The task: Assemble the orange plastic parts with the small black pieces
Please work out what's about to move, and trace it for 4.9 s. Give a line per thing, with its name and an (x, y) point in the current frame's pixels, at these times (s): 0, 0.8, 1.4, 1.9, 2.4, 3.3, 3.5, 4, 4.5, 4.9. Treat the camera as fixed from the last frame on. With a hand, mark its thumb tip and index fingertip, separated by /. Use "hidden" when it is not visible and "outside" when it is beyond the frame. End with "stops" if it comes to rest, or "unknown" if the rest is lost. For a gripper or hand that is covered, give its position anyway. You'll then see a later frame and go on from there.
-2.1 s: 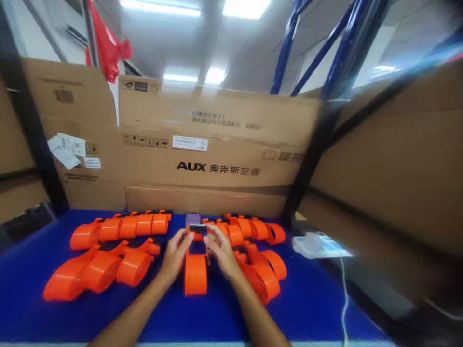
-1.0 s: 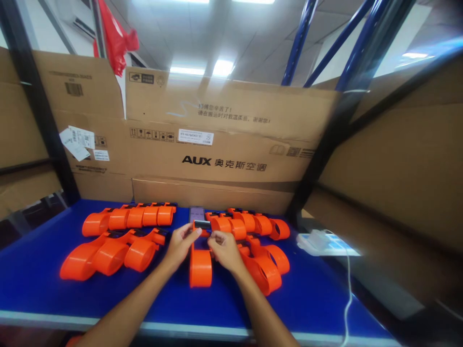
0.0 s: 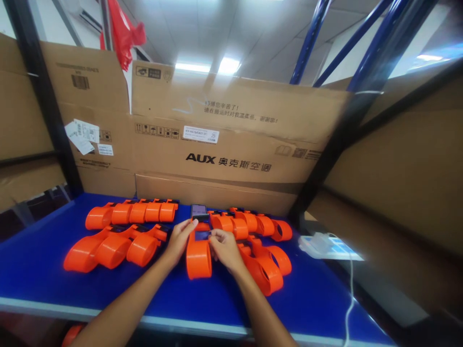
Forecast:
orange tape dispenser body: (198, 256) (188, 250) (191, 256) (194, 259) (199, 266) (199, 253) (199, 253) (199, 252) (195, 257) (198, 267)
small black plastic piece: (202, 226) (194, 214) (198, 217) (199, 218) (203, 226) (195, 222) (193, 222) (193, 222) (193, 221) (200, 226)
left hand: (198, 221)/(201, 223) (189, 214)/(191, 220) (195, 217)/(194, 222) (197, 219)/(197, 222) (203, 225)/(205, 226) (193, 220)/(193, 223) (192, 219)/(192, 222) (192, 219)/(193, 222) (194, 219)/(193, 222) (201, 224)/(202, 227)
right hand: (208, 235)/(209, 241) (199, 240)/(199, 242) (198, 270)/(192, 253) (206, 242)/(203, 233) (208, 233)/(210, 221) (208, 238)/(205, 224) (207, 237)/(203, 223) (206, 236)/(201, 227) (210, 229)/(207, 219) (206, 234)/(205, 223)

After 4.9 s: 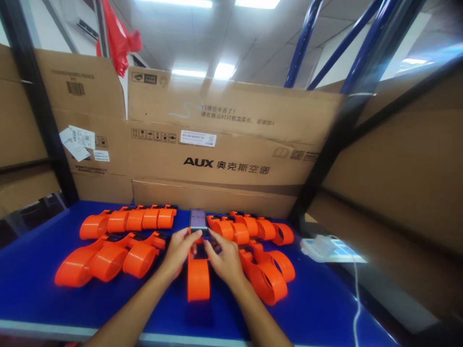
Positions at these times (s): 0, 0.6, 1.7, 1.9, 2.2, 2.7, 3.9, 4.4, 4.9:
orange tape dispenser body: (198, 276) (195, 277) (198, 277) (198, 275) (194, 276) (200, 280) (192, 277) (202, 273) (182, 261)
small black plastic piece: (199, 232) (199, 232) (197, 234) (196, 233) (198, 234) (198, 233) (195, 232) (202, 230) (212, 246)
left hand: (200, 231)/(201, 233) (201, 230)/(201, 232) (204, 234)/(204, 234) (203, 234)/(202, 232) (202, 232)/(201, 233) (203, 234)/(202, 234) (200, 231)/(199, 229) (203, 233)/(203, 226) (185, 220)/(185, 229)
right hand: (205, 240)/(204, 229) (207, 242)/(205, 227) (205, 251)/(202, 231) (207, 249)/(203, 229) (207, 242)/(207, 228) (209, 242)/(207, 233) (209, 238)/(206, 230) (210, 236)/(208, 226) (210, 243)/(212, 242)

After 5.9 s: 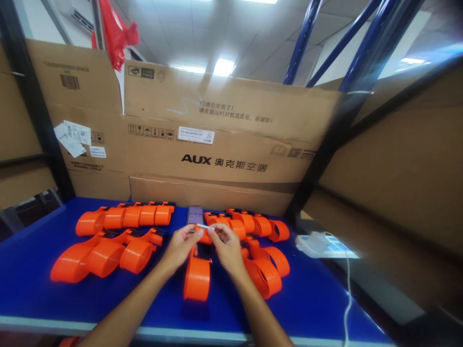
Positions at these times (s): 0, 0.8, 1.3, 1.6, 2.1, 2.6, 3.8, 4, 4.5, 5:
orange tape dispenser body: (197, 275) (189, 270) (171, 259) (177, 251) (186, 239) (204, 228) (183, 215) stops
orange tape dispenser body: (163, 215) (163, 215) (163, 215) (163, 215) (163, 215) (163, 215) (166, 215) (165, 215) (168, 192) (200, 248)
small black plastic piece: (169, 203) (169, 203) (169, 203) (169, 203) (169, 203) (169, 203) (171, 204) (171, 203) (170, 175) (194, 213)
thin metal blade: (203, 227) (209, 224) (187, 241) hidden hidden hidden (186, 242) (186, 242) (186, 242) hidden
left hand: (203, 230)/(205, 228) (191, 223)/(192, 224) (172, 214)/(171, 231) unknown
right hand: (209, 229)/(209, 227) (218, 224)/(217, 225) (192, 240)/(189, 241) (193, 240)/(185, 233) (188, 260)/(193, 224) (204, 237)/(208, 218) (214, 231)/(209, 229) (215, 231)/(209, 229) (213, 232)/(207, 233) (217, 226)/(211, 214)

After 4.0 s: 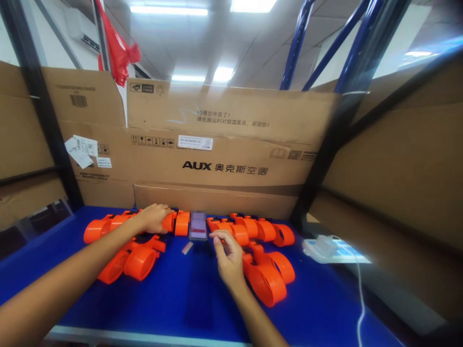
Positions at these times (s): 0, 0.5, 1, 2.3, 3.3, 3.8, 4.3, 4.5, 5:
orange tape dispenser body: (168, 222) (169, 199) (200, 254) (197, 266) (181, 263) (174, 258) (179, 261) (186, 266) (195, 277)
small black plastic piece: (174, 209) (171, 182) (194, 219) (204, 225) (194, 217) (187, 214) (191, 217) (196, 220) (201, 232)
left hand: (167, 230)/(176, 210) (170, 209)/(182, 181) (197, 266)/(219, 238) (202, 228)/(203, 227) (185, 220)/(183, 229) (175, 217)/(174, 218) (184, 217)/(185, 218) (192, 224)/(192, 227) (202, 232)/(203, 234)
right hand: (216, 236)/(211, 235) (214, 238)/(209, 239) (217, 232)/(213, 220) (209, 238)/(214, 251) (201, 243)/(204, 242) (185, 265)/(185, 259) (195, 247)/(192, 248) (206, 238)/(210, 223) (209, 242)/(210, 228)

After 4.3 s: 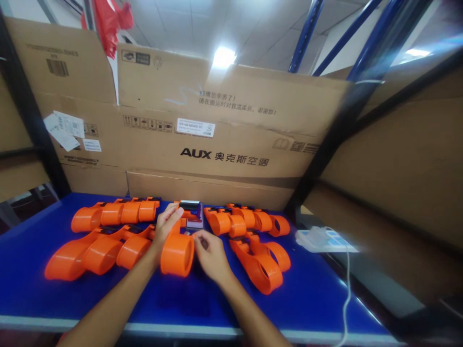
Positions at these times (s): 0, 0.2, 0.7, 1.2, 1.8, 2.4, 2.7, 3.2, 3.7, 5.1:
orange tape dispenser body: (177, 252) (185, 256) (193, 268) (193, 273) (192, 265) (191, 271) (191, 270) (191, 275) (181, 262) hidden
small black plastic piece: (190, 206) (195, 210) (200, 222) (199, 224) (195, 220) (197, 225) (196, 224) (201, 227) (215, 233) (205, 237)
left hand: (182, 206)/(184, 208) (191, 213)/(190, 217) (201, 222)/(201, 223) (203, 225)/(201, 232) (197, 219)/(198, 221) (203, 225)/(200, 229) (201, 223)/(199, 227) (200, 224)/(201, 231) (186, 212)/(191, 222) unknown
right hand: (193, 237)/(189, 238) (206, 228)/(209, 213) (208, 231)/(209, 218) (208, 234)/(206, 221) (207, 235)/(203, 217) (208, 239)/(205, 218) (207, 237)/(204, 218) (208, 235)/(205, 225) (212, 231)/(211, 237) (205, 233)/(204, 228)

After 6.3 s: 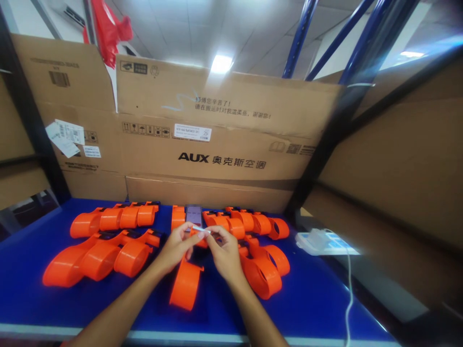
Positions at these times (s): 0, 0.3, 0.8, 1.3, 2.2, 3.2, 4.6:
orange tape dispenser body: (186, 281) (188, 280) (181, 272) (169, 259) (173, 260) (169, 220) (161, 215)
thin metal blade: (199, 228) (200, 228) (205, 226) (204, 226) (187, 235) (185, 240) (185, 240)
left hand: (203, 233)/(200, 232) (204, 231)/(201, 232) (195, 224)/(195, 224) (174, 211)/(174, 219) (174, 210)/(178, 216) (172, 239)/(182, 203) (148, 252)/(165, 229)
right hand: (205, 231)/(204, 230) (207, 230)/(206, 229) (212, 228)/(211, 227) (213, 229)/(211, 230) (192, 233)/(187, 233) (206, 226)/(194, 217) (214, 229)/(207, 234)

